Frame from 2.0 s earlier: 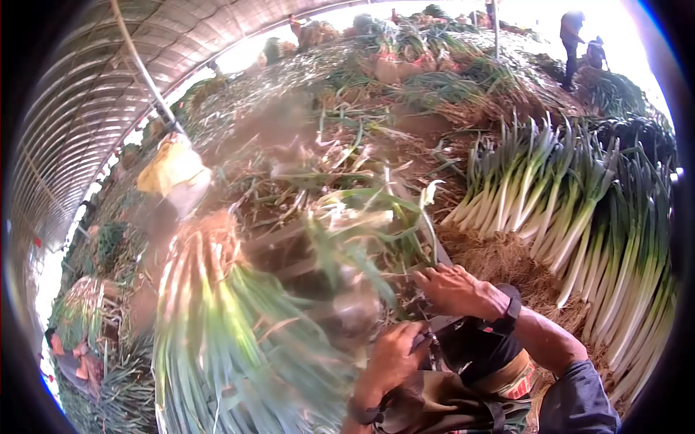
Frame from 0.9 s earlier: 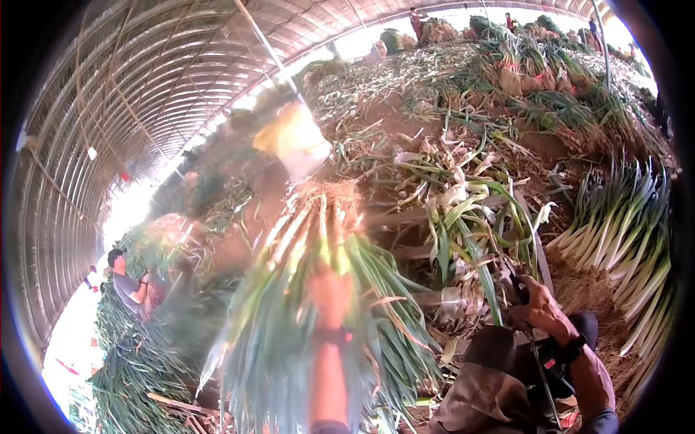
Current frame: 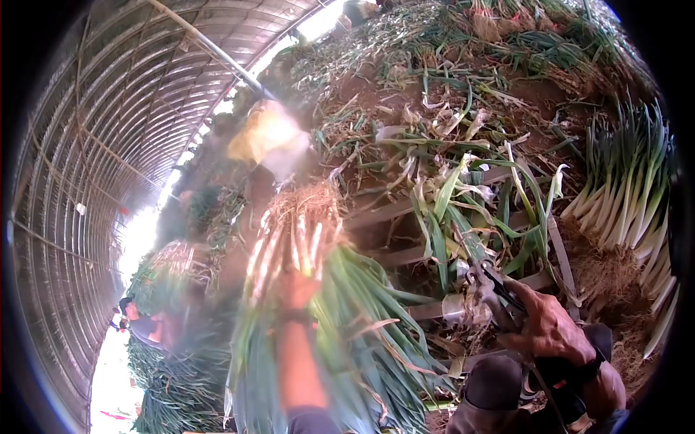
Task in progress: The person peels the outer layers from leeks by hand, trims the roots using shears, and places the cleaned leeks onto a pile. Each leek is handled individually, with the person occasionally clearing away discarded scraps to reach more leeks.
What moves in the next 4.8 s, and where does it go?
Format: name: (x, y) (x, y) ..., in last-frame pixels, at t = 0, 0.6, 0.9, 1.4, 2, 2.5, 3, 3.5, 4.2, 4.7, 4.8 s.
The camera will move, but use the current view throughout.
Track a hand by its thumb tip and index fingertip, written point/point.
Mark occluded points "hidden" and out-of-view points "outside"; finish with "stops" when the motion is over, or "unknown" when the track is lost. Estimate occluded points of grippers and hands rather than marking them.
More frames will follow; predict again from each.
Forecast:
dark metal shears: (500, 298) (490, 300) (493, 299) (477, 303) (490, 293) (492, 296) (500, 292) (519, 300) (516, 368) (492, 385) (489, 386)
leek with green leaves: hidden (338, 270) (392, 284) (421, 294) (465, 312) (465, 312) (465, 312) (465, 312) (460, 327) (467, 328) (468, 328)
leek with green leaves: hidden (328, 270) (381, 285) (408, 295) (454, 310) (454, 310) (454, 310) (438, 305) (431, 320) stops
leek with loose pale skin: hidden hidden hidden (394, 275) (417, 308) (399, 298) (408, 298) (406, 309) stops
left hand: (316, 284)/(291, 270) (345, 291)/(324, 273) (405, 311)/(381, 289) (431, 317)/(403, 285) (391, 304)/(373, 291) (397, 315)/(390, 313) (423, 315)/(409, 307) (439, 331)/(434, 314) (460, 356)/(451, 348) (471, 352)/(457, 345) (474, 352)/(458, 346)
right hand: (508, 348)/(509, 283) (504, 350)/(504, 285) (498, 353)/(500, 284) (485, 343)/(482, 312) (500, 340)/(504, 282) (506, 339)/(510, 284) (506, 340)/(514, 279) (519, 343)/(530, 289) (523, 400)/(530, 369) (505, 418)/(521, 385) (501, 419)/(519, 386)

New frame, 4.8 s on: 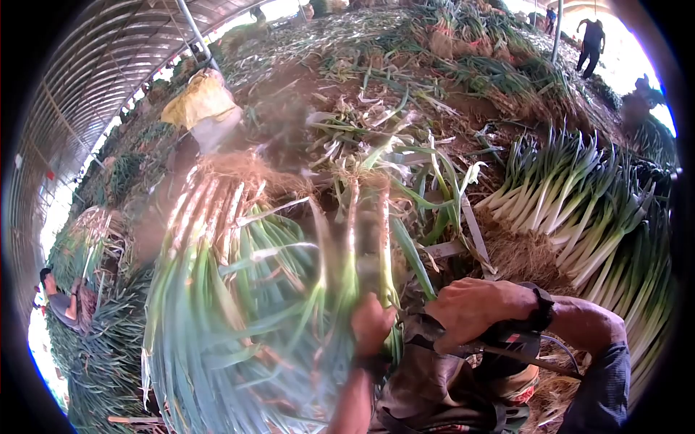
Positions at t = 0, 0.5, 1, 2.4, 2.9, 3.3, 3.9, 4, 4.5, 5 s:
dark metal shears: (418, 318) (419, 282) (407, 246) (403, 299) (387, 280) (373, 247) (377, 239) (384, 250) (388, 282) (373, 303)
leek with green leaves: (387, 280) (388, 278) (387, 266) (398, 268) stops
leek with green leaves: (350, 273) (350, 273) (350, 273) (354, 262) (352, 255) (351, 244) (353, 237) (356, 236) (379, 253) (379, 253)
left hand: (393, 308)/(377, 302) (399, 306)/(383, 301) (399, 304)/(383, 299) (351, 285)/(342, 276) (344, 273)/(343, 263) (354, 278)/(350, 272) (372, 265)/(361, 269) (378, 268)/(364, 266) (324, 282)/(317, 279) (315, 286)/(310, 274)
right hand: (439, 349)/(449, 320) (434, 317)/(443, 289) (422, 272)/(433, 250) (425, 332)/(425, 299) (404, 305)/(408, 278) (392, 269)/(385, 240) (396, 259)/(386, 236) (410, 273)/(391, 244) (399, 293)/(381, 281) (389, 311)/(367, 304)

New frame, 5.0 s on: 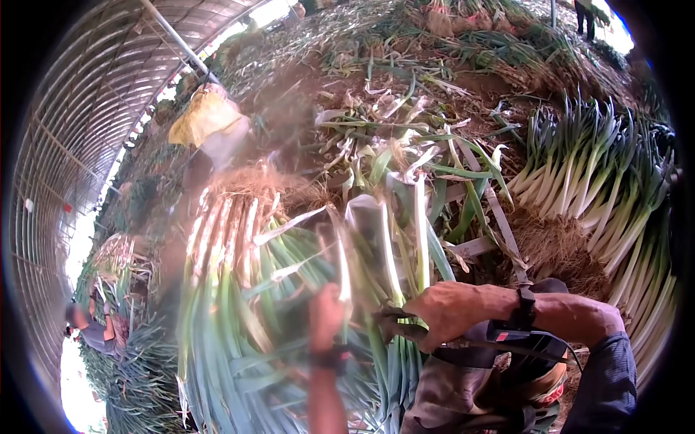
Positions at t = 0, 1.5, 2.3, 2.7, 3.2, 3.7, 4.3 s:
dark metal shears: (399, 324) (415, 324) (426, 342) (406, 365) (386, 364) (383, 396) (384, 312)
leek with loose pale skin: (345, 291) (350, 284) (354, 301) (350, 311) (353, 296) (354, 304) (356, 291)
left hand: (341, 300)/(335, 288) (357, 296)/(349, 283) (359, 319)/(349, 300) (360, 324)/(344, 304) (360, 310)/(351, 308) (361, 321)/(356, 314) (362, 303)/(352, 306)
right hand: (416, 333)/(392, 325) (438, 353)/(433, 320) (436, 345)/(422, 331) (437, 378)/(416, 360) (423, 359)/(419, 332) (412, 365)/(393, 355) (416, 319)/(409, 294)

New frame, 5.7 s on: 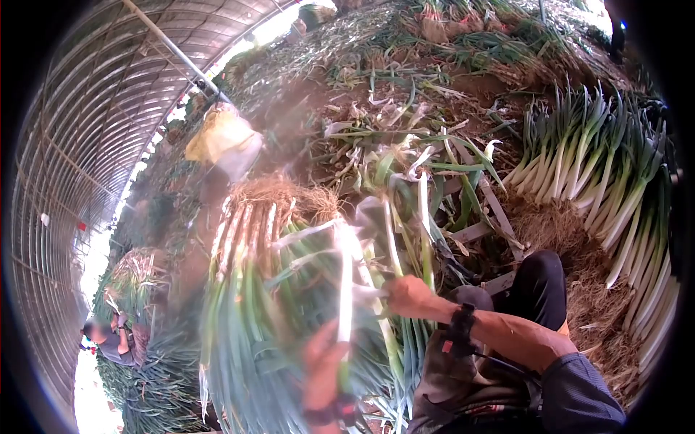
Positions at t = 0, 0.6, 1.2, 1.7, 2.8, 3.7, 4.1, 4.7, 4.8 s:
leek with loose pale skin: (345, 315) (345, 325) (360, 328) (326, 323) (350, 360) (358, 317) (364, 320) (380, 328) (379, 331)
left hand: (346, 344)/(341, 321) (345, 359)/(340, 332) (365, 380)/(356, 354) (365, 346)/(358, 330) (365, 383)/(371, 379) (380, 332)/(378, 331) (387, 327)/(379, 328) (405, 330)/(398, 330) (407, 334)/(399, 333)
right hand: (391, 304)/(379, 295) (373, 351)/(383, 341) (368, 280)/(354, 255) (349, 291)/(362, 280) (377, 203)/(386, 205) (405, 349)/(393, 347) (378, 173)/(364, 182) (361, 260)/(361, 256) (360, 265)/(359, 261)

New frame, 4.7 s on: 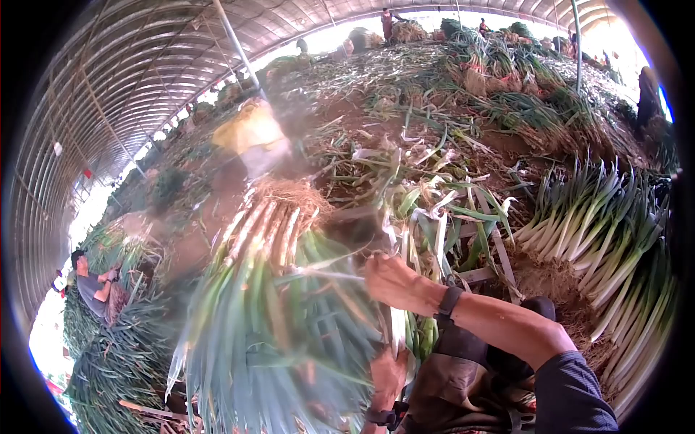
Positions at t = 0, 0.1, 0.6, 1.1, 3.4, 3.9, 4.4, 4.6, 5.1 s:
leek with green leaves: (440, 271) (440, 271) (440, 271) (440, 271) (440, 271) (440, 271) (440, 271) (496, 227) (468, 233)
leek with green leaves: (406, 297) (406, 297) (406, 297) (406, 297) (406, 297) (406, 290) (415, 284) (419, 285) (385, 267)
leek with loose pale skin: (397, 336) (396, 338) (408, 343) (412, 310) hidden (584, 230) (584, 230) (584, 230) hidden
left hand: (407, 349)/(399, 349) (407, 353)/(398, 352) (406, 371)/(398, 371) (411, 336)/(403, 331) unknown
right hand: (384, 275)/(385, 271) (382, 279)/(382, 276) (391, 233)/(392, 236) (414, 293)/(415, 285) unknown

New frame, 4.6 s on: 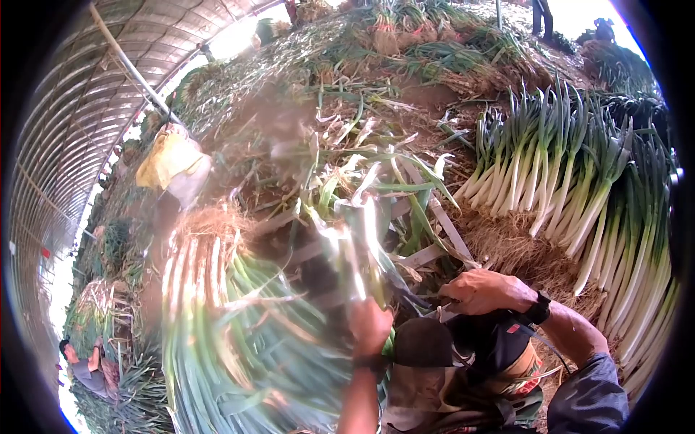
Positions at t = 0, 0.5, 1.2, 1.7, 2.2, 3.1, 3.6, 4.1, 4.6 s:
leek with green leaves: (375, 282) (327, 289) (342, 302) (348, 290) (320, 327) (271, 366) (281, 369) (253, 328) (401, 216)
leek with green leaves: (358, 288) (313, 283) (326, 298) (341, 287) (307, 326) (270, 362) (277, 361) (250, 316) (378, 202)
strip of outer leek leaves: hidden (360, 282) (367, 265) (377, 208) (405, 206) (355, 175) (398, 125) hidden hidden
left hand: (386, 310)/(372, 301) (336, 308)/(324, 307) (342, 363)/(347, 343) (336, 378)/(345, 343) (335, 387)/(332, 375) (293, 421)/(291, 404) (311, 415)/(302, 404) (293, 379)/(270, 349) (355, 376)/(346, 342)
right hand: (448, 312)/(453, 299) (442, 315)/(442, 297) (328, 216)/(331, 161) (337, 118)/(330, 112) (372, 156)/(365, 156) (334, 111)/(327, 112) (372, 54)/(372, 58) (323, 314)/(280, 292) (390, 285)/(397, 289)

